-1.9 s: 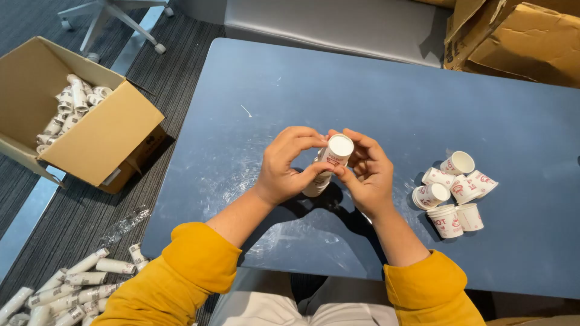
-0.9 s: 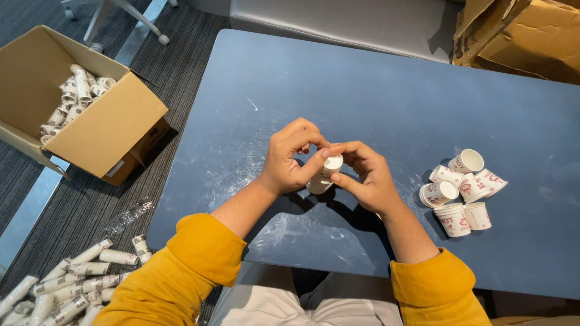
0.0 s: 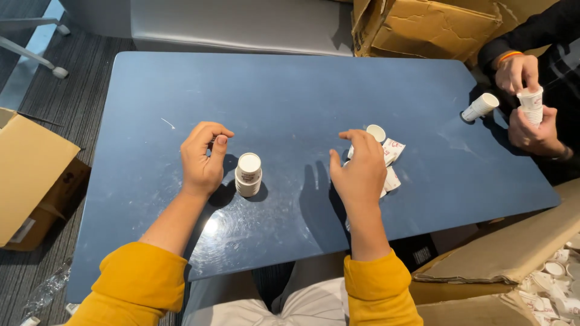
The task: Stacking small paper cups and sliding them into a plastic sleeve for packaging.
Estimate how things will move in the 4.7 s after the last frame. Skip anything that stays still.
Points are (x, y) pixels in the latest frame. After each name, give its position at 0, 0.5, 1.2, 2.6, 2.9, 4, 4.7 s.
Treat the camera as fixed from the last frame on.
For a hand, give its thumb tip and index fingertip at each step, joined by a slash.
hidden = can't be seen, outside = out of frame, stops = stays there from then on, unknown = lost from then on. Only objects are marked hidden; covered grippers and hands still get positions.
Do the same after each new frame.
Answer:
small white paper cup with red print: (352, 153) (356, 154) (297, 117) (276, 129) (265, 143) (245, 173) (246, 173)
small white paper cup with red print: (375, 134) (375, 134) (375, 134) (375, 134) (375, 134) (375, 134) (330, 131)
left hand: (224, 132)/(227, 135) (220, 130)/(223, 139) (244, 146)/(244, 154) (259, 198)/(261, 169) (242, 178)/(257, 143) (243, 171)/(245, 165) (189, 135)/(210, 128)
right hand: (334, 151)/(343, 137) (364, 144)/(372, 133) (308, 123)/(312, 93) (287, 133)/(279, 113) (276, 148)/(268, 125) (255, 187)/(246, 159) (345, 128)/(359, 111)

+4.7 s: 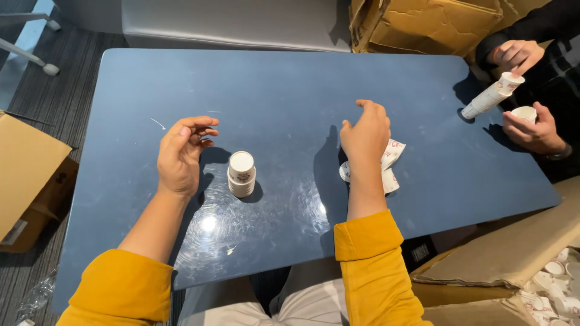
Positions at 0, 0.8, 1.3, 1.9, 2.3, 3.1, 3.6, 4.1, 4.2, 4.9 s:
small white paper cup with red print: (314, 128) (266, 120) (231, 132) (236, 156) stops
left hand: (184, 128)/(206, 122) (218, 131)/(225, 110) (238, 145)/(238, 118) (235, 158)/(241, 138) (238, 165)/(241, 156) (184, 117)/(207, 113) (199, 120)/(213, 115) (193, 114)/(208, 118) (192, 113)/(209, 117) (213, 128)/(232, 133)
right hand: (344, 122)/(359, 104) (289, 124)/(305, 106) (246, 147)/(248, 121) (254, 168)/(255, 138) (255, 176)/(254, 158) (270, 119)/(280, 92) (275, 132)/(300, 91) (305, 197)/(309, 178) (317, 196)/(325, 179) (357, 183)/(369, 168)

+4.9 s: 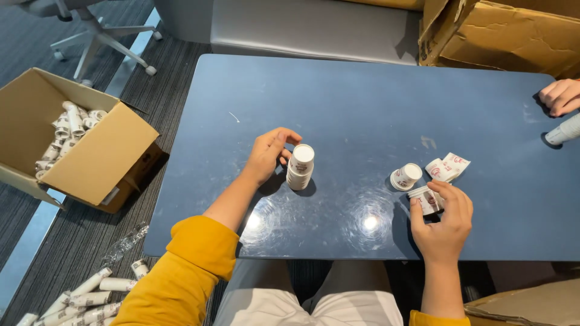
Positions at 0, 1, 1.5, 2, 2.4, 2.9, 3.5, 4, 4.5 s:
small white paper cup with red print: hidden hidden hidden hidden (388, 174) (389, 172) (395, 169) (390, 177) (376, 176)
small white paper cup with red print: (426, 199) (427, 197) (424, 199) (421, 203) (422, 200) (411, 198) hidden hidden hidden
left hand: (281, 131)/(296, 137) (224, 124)/(246, 123) (411, 190)/(409, 180) (404, 189)/(405, 193) (374, 165)/(377, 172) (373, 165)/(378, 172) (374, 166)/(381, 170) (381, 188)/(375, 186) (255, 135)/(270, 141)
right hand: (416, 199)/(431, 184) (413, 198)/(432, 183) (407, 201)/(420, 182) (402, 205)/(421, 187) (402, 202)/(422, 189) (392, 204)/(422, 184) (389, 179)/(410, 157) (398, 179)/(397, 165) (372, 184)/(384, 167)

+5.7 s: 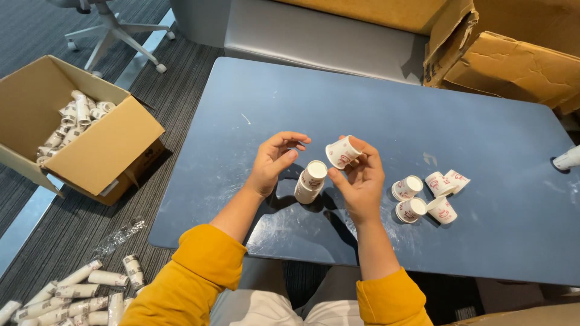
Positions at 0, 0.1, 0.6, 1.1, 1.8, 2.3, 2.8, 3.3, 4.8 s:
small white paper cup with red print: (343, 152) (338, 153) (330, 163) (321, 165) (316, 172) (315, 172) (314, 174) (323, 165) (323, 165)
left hand: (296, 153)/(304, 138) (296, 152)/(304, 138) (304, 159)/(300, 148) (311, 166)/(309, 152) (307, 167)/(315, 157) (311, 170)/(310, 165) (308, 165)/(303, 165) (284, 165)/(272, 146) (403, 226)/(396, 204)
right hand: (331, 169)/(351, 141) (342, 167)/(348, 142) (336, 174)/(349, 150) (325, 176)/(337, 152) (323, 181)/(326, 162) (321, 181)/(321, 159) (317, 184)/(318, 163) (422, 195)/(436, 184) (414, 214)/(431, 202)

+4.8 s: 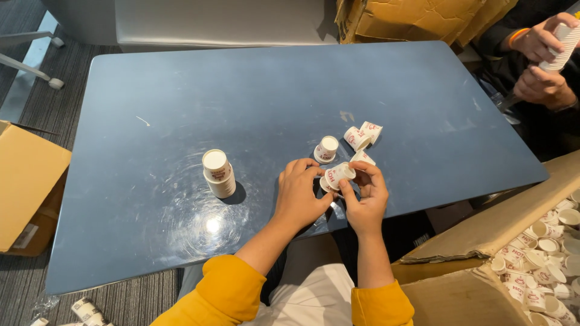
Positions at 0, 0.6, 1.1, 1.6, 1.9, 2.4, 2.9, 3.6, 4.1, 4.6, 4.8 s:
small white paper cup with red print: (340, 175) (360, 171) (246, 147) (227, 147) (224, 151) (223, 160) (220, 167) (208, 161) (208, 161) (208, 161) hidden
small white paper cup with red print: (328, 184) (327, 176) (327, 176) (327, 176) (327, 176) (327, 176) (327, 176) (327, 176) (297, 153) (213, 135) (201, 141)
left hand: (335, 195)/(324, 175) (334, 193)/(330, 167) (247, 171)/(234, 148) (216, 155)/(218, 137) (213, 158)/(215, 139) (214, 165)/(217, 153) (214, 167)/(216, 162) (173, 158)/(181, 136) (178, 155)/(178, 140) (187, 163)/(192, 135) (196, 161)/(196, 137)
right hand: (342, 181)/(354, 165) (366, 180)/(380, 169) (268, 146)/(263, 132) (246, 148)/(248, 136) (241, 155)/(243, 142) (239, 164)/(241, 152) (236, 173)/(241, 164) (320, 177)/(331, 159) (294, 165)/(312, 136) (228, 146)/(231, 116) (227, 152)/(228, 119)

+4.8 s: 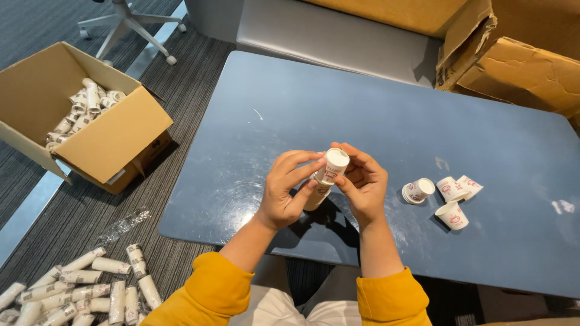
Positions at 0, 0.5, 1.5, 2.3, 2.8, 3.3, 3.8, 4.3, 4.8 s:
small white paper cup with red print: (333, 166) (330, 174) (317, 182) (326, 183) (326, 183) hidden hidden hidden hidden
small white paper cup with red print: (452, 216) (452, 216) (452, 216) (452, 216) (399, 195) (337, 169) (327, 176) (327, 184) (320, 183)
left hand: (318, 180)/(324, 160) (313, 180)/(324, 163) (309, 181)/(307, 178) (290, 166)/(292, 154) (317, 168)/(315, 153) (318, 177)/(327, 163) (313, 178)/(316, 165) (310, 188)/(321, 169) (304, 197)/(302, 166)
right hand: (335, 177)/(344, 148) (331, 184)/(337, 163) (318, 195)/(318, 170) (447, 213)/(474, 206) (389, 201)/(413, 177) (339, 182)/(346, 155) (340, 181)/(339, 166) (337, 189)/(335, 179) (339, 204)/(352, 174)

